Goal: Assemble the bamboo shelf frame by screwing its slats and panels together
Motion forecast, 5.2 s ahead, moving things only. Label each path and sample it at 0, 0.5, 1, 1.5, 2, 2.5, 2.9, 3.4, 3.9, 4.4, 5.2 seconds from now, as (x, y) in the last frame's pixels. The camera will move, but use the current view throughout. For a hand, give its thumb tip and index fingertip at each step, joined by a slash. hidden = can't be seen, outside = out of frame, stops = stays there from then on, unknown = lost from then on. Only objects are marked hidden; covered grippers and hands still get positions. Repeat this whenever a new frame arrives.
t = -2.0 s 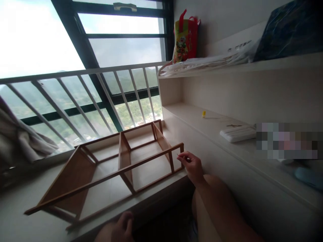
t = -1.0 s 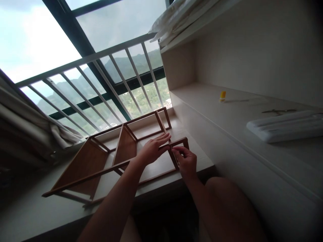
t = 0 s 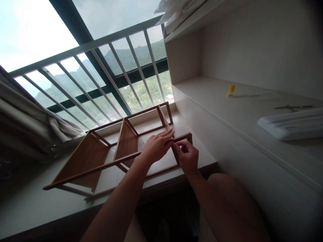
right hand: (176, 144)/(176, 145) (178, 141)/(176, 150) (176, 145)/(177, 145) (177, 145)/(178, 147) (178, 144)/(178, 152) (176, 145)/(179, 155) (177, 146)/(176, 143) (176, 146)/(177, 141) (177, 146)/(178, 141) (177, 145)/(177, 141) (176, 147)/(182, 157)

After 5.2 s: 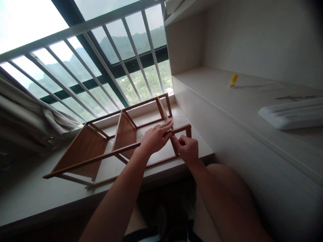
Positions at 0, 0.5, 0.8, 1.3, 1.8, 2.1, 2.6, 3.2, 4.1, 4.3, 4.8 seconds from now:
silver hex key: hidden hidden (181, 147) (180, 148) (179, 150) (172, 159) (172, 154) (176, 150) (176, 138) stops
left hand: (171, 134)/(175, 122) (171, 135)/(175, 123) (171, 135)/(175, 123) (172, 135)/(175, 123) (170, 149)/(169, 145) (171, 161)/(171, 165) (169, 155)/(168, 159) (172, 144)/(172, 146) (172, 132)/(178, 127) stops
right hand: (174, 138)/(180, 148) (183, 138)/(185, 136) (182, 139)/(186, 140) (181, 140)/(187, 141) (183, 143)/(189, 147) (176, 152)/(181, 157) (177, 152)/(179, 147) (181, 156)/(185, 164) (179, 141)/(181, 153) (178, 141)/(181, 153) (177, 143)/(180, 147)

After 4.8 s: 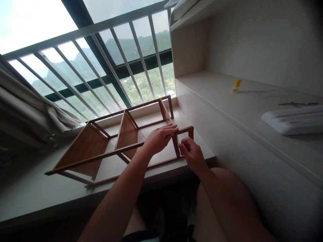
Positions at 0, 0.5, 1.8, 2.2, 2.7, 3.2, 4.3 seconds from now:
right hand: (179, 145)/(182, 148) (182, 144)/(185, 142) (180, 146)/(181, 148) (180, 145)/(180, 148) stops

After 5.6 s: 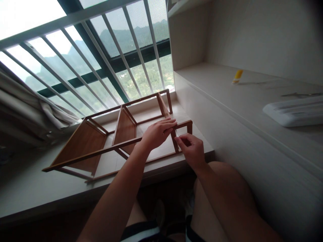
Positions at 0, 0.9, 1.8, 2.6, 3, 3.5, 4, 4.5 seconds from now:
right hand: (177, 138)/(178, 142) (177, 138)/(180, 141) (180, 134)/(174, 141) (175, 138)/(176, 142) (176, 138)/(178, 143) (176, 138)/(178, 142) (178, 137)/(179, 142) (184, 133)/(184, 137)

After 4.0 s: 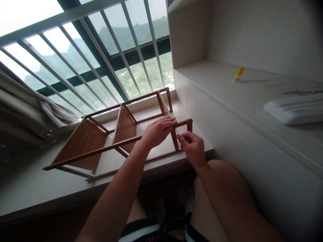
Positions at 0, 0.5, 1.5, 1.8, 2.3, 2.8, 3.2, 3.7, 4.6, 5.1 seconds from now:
right hand: (178, 135)/(179, 141) (184, 131)/(184, 136) (179, 132)/(174, 139) (177, 135)/(175, 142) (174, 137)/(178, 141) (174, 136)/(178, 141) (175, 136)/(178, 141) (175, 136)/(179, 141) (177, 135)/(179, 140) (179, 132)/(174, 139)

